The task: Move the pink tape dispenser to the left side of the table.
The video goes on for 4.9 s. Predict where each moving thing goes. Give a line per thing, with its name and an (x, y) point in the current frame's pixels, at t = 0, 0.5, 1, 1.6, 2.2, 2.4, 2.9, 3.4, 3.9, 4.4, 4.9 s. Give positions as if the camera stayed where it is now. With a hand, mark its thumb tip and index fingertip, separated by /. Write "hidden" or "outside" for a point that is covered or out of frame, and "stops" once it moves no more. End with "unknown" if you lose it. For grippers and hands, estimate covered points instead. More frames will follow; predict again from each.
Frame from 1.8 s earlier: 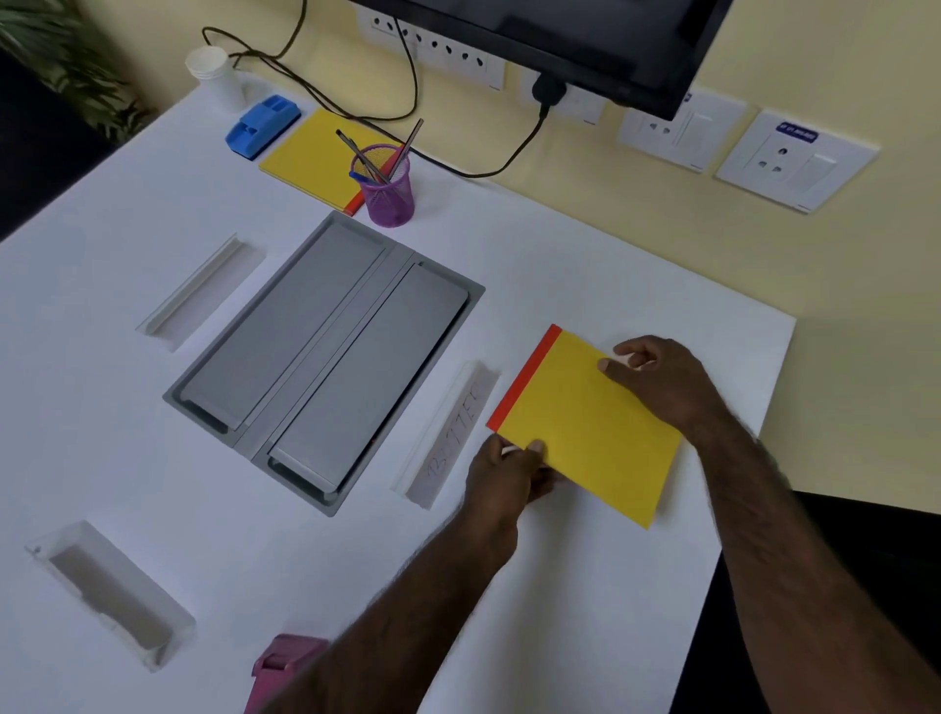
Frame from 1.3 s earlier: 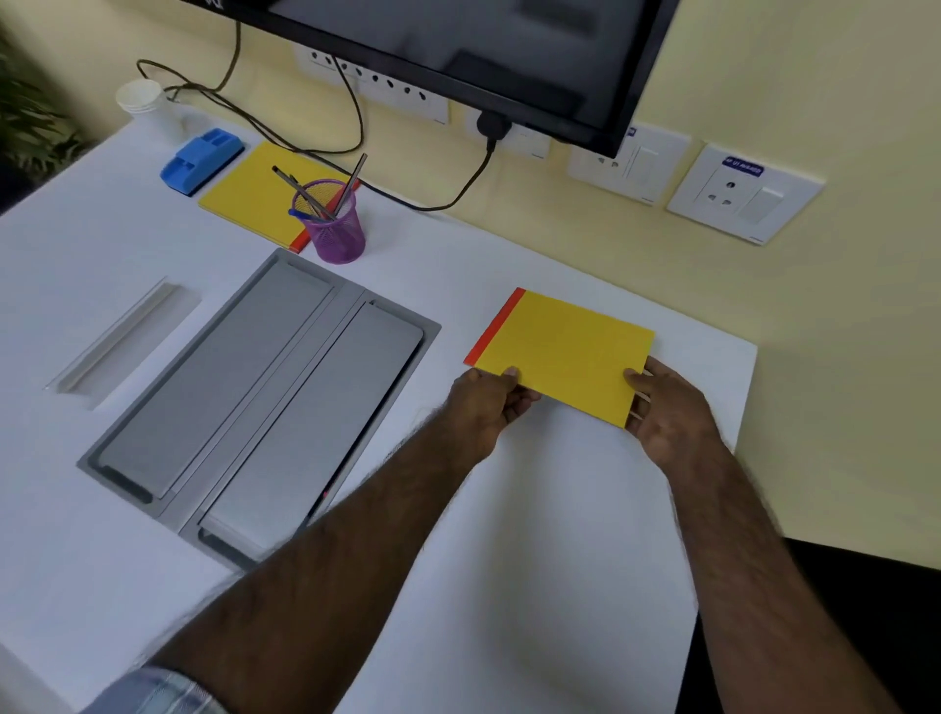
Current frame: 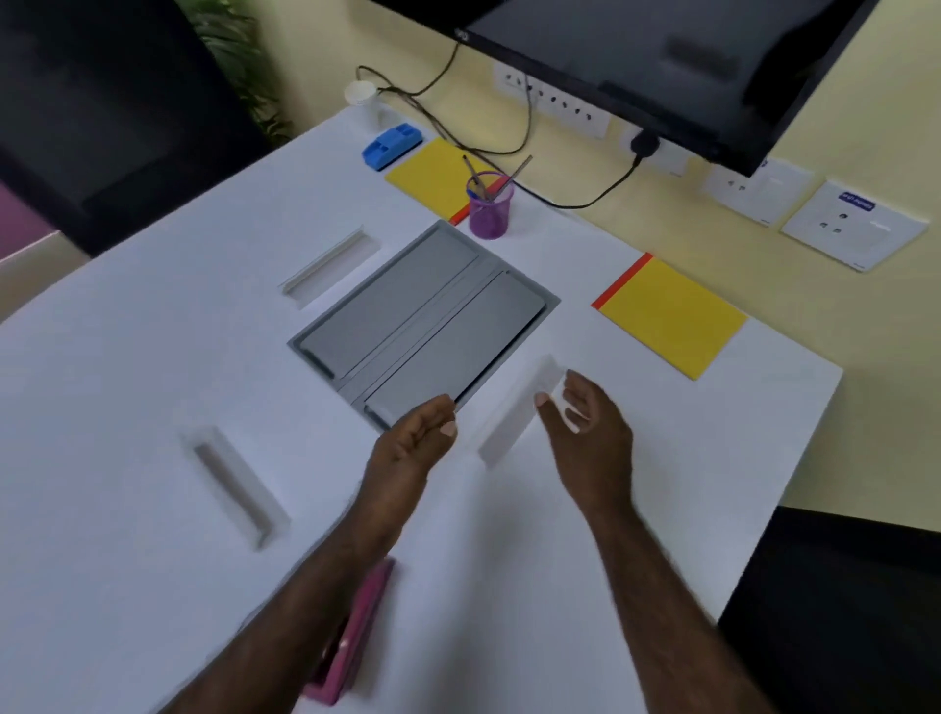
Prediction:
pink tape dispenser: (353, 636) (353, 636) (341, 621) (346, 601) (470, 343) (521, 286) (571, 242) (572, 247) (571, 249) (571, 249) hidden
left hand: (443, 440)/(441, 408) (278, 664)/(268, 606) (299, 707)/(298, 638) (334, 660)/(326, 594) (455, 384)/(455, 337) (502, 317)/(502, 289) (528, 274)/(544, 254) (541, 290)/(544, 265) (487, 337)/(472, 294) (318, 599)/(247, 541) outside
right hand: (532, 406)/(557, 383) (297, 695)/(341, 555) outside/(349, 558) (318, 680)/(370, 519) (459, 387)/(516, 289) (509, 318)/(562, 241) (555, 271)/(599, 209) (557, 280)/(608, 220) (512, 323)/(562, 264) (316, 577)/(331, 466) outside

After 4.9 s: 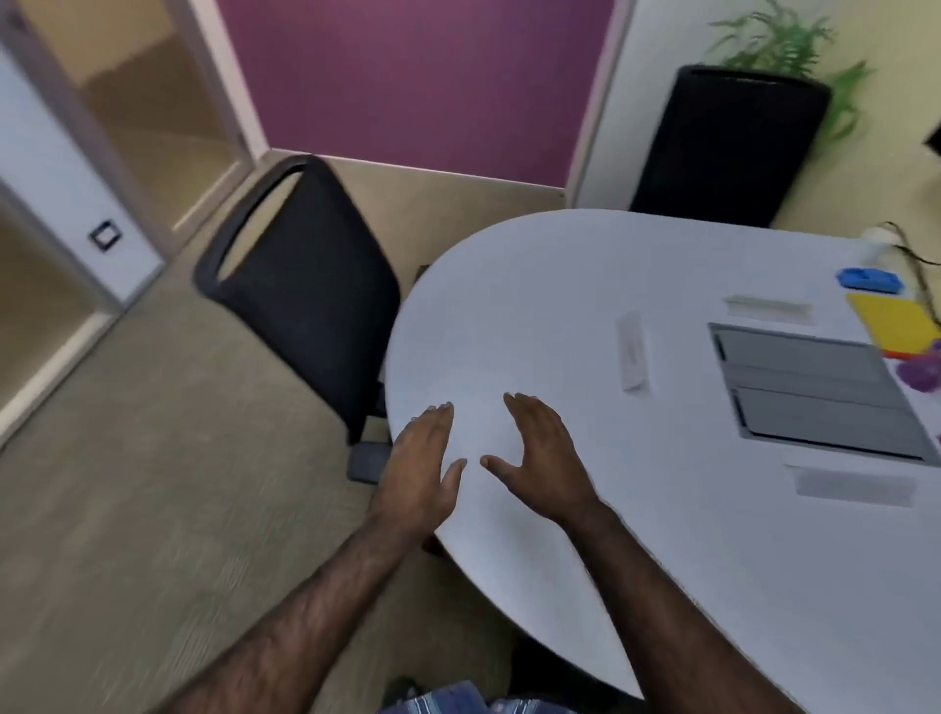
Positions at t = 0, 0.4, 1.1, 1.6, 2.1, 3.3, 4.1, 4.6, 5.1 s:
left hand: (461, 462)/(445, 408) (242, 528)/(202, 480) (39, 417)/outside (1, 287)/outside (88, 188)/(80, 159) (370, 103)/(383, 85) (498, 117)/(521, 106) (561, 134)/(586, 127) (608, 152)/(636, 150)
right hand: (484, 454)/(511, 393) (271, 524)/(275, 445) (73, 398)/(81, 347) (19, 275)/(35, 240) (112, 183)/(138, 160) (374, 107)/(400, 103) (504, 119)/(526, 125) (562, 133)/(581, 142) (603, 150)/(619, 161)

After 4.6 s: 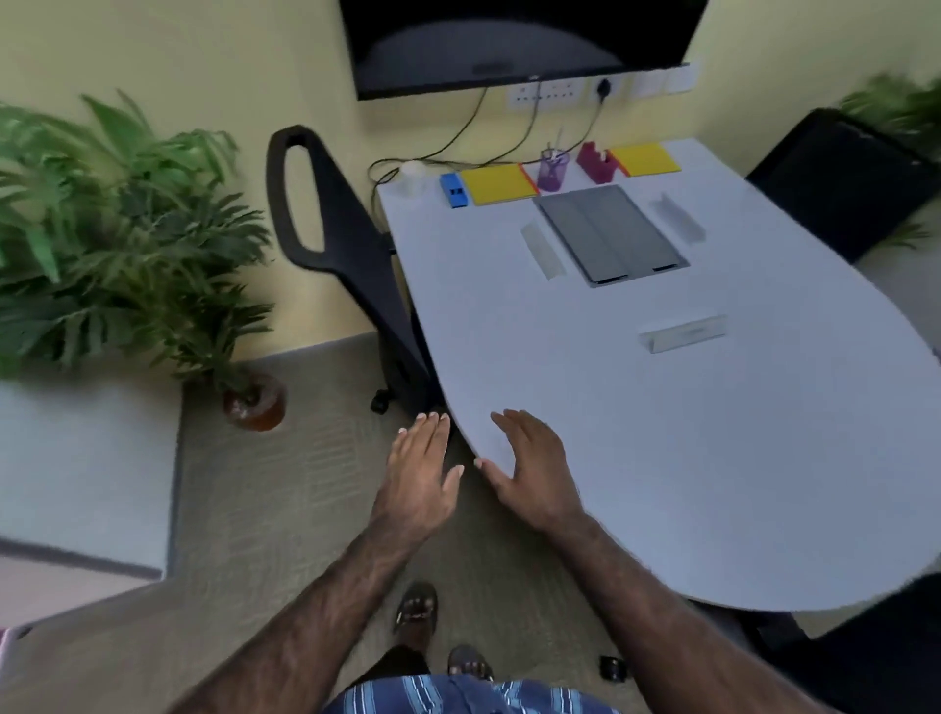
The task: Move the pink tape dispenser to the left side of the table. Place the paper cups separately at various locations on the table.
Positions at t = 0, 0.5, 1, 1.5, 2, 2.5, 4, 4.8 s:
white paper cup: (412, 178) (412, 178) (412, 178) (412, 178) (412, 178) (415, 179) (509, 235) (510, 247)
left hand: (455, 473)/(438, 424) (515, 369)/(512, 327) (551, 311)/(543, 278) (518, 234)/(501, 213) (451, 193)/(430, 182) (432, 184)/(396, 173) (524, 231)/(505, 211) (523, 251)/(502, 220)
right hand: (480, 462)/(498, 418) (542, 369)/(570, 340) (572, 308)/(594, 287) (526, 235)/(542, 216) (461, 200)/(466, 184) (430, 183)/(428, 159) (497, 225)/(526, 208) (500, 232)/(524, 214)

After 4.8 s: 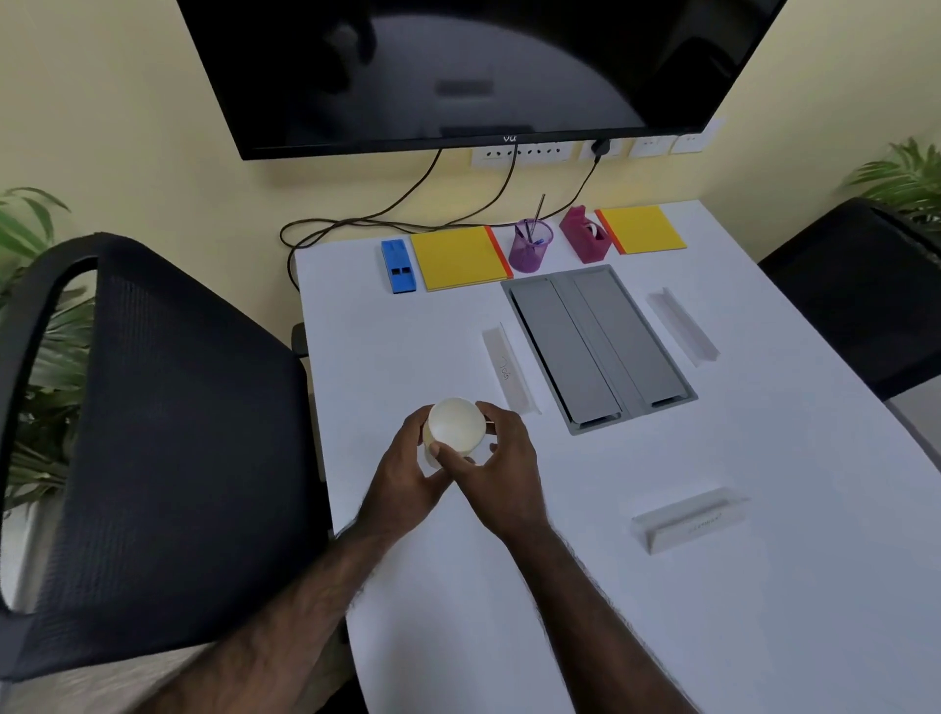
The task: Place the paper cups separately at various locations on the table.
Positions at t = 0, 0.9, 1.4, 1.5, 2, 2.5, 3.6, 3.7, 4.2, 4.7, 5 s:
white paper cup: (456, 427) (442, 375) (441, 382) (441, 382) (441, 382) (441, 382) (441, 382) (441, 382) (441, 382) hidden hidden
white paper cup: hidden hidden hidden hidden (521, 533) (634, 675) (748, 632) (746, 633) stops
white paper cup: (453, 443) (403, 463) (413, 472) (418, 473) (514, 545) (623, 687) (641, 630) (638, 625) (661, 649) outside outside
left hand: (472, 463)/(442, 407) (427, 476)/(389, 437) (434, 487)/(396, 442) (443, 491)/(404, 444) (533, 575)/(509, 506) outside/(629, 644) (657, 681)/(651, 599) (653, 672)/(648, 592) (679, 707)/(677, 621) outside outside
right hand: (435, 447)/(477, 404) (423, 385)/(458, 360) (423, 400)/(471, 366) (429, 411)/(474, 377) (493, 569)/(539, 501) outside/(669, 666) (727, 628)/(786, 634) (725, 627)/(783, 635) (699, 698)/(801, 710) outside outside

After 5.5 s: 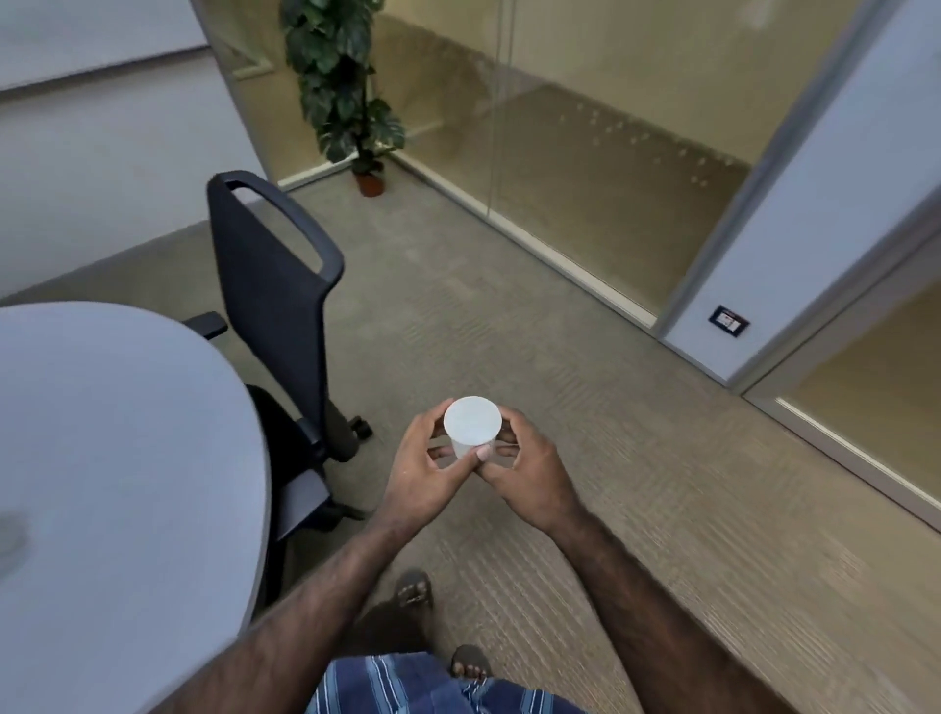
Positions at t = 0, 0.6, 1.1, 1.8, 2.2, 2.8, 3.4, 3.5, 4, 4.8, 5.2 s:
white paper cup: (472, 425) (521, 273) (500, 171) (438, 97) (364, 81) (225, 64) (84, 95) (54, 106) outside outside outside
left hand: (491, 444)/(461, 397) (525, 278)/(513, 263) (507, 183)/(494, 179) (439, 112)/(426, 107) (367, 94)/(356, 92) (233, 79)/(215, 76) (96, 100)/(70, 106) (71, 111)/(44, 116) outside outside outside
right hand: (474, 452)/(488, 408) (514, 290)/(530, 268) (497, 193)/(508, 177) (434, 114)/(439, 103) (362, 96)/(365, 86) (228, 77)/(220, 65) (97, 105)/(74, 99) (73, 114)/(47, 109) outside outside outside

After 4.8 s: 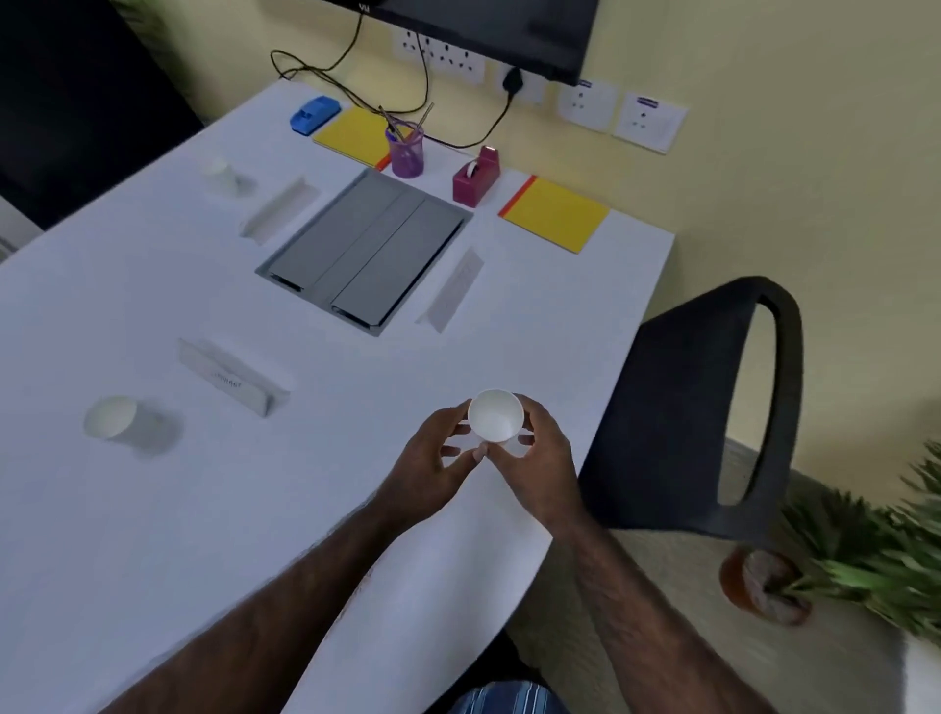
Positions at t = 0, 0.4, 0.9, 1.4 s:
white paper cup: (496, 418) (495, 322) stops
left hand: (485, 439)/(474, 396) (484, 345)/(474, 310) (475, 336)/(473, 309) (470, 357)/(449, 329)
right hand: (481, 438)/(508, 395) (485, 344)/(505, 307) (486, 338)/(503, 309) (496, 361)/(523, 321)

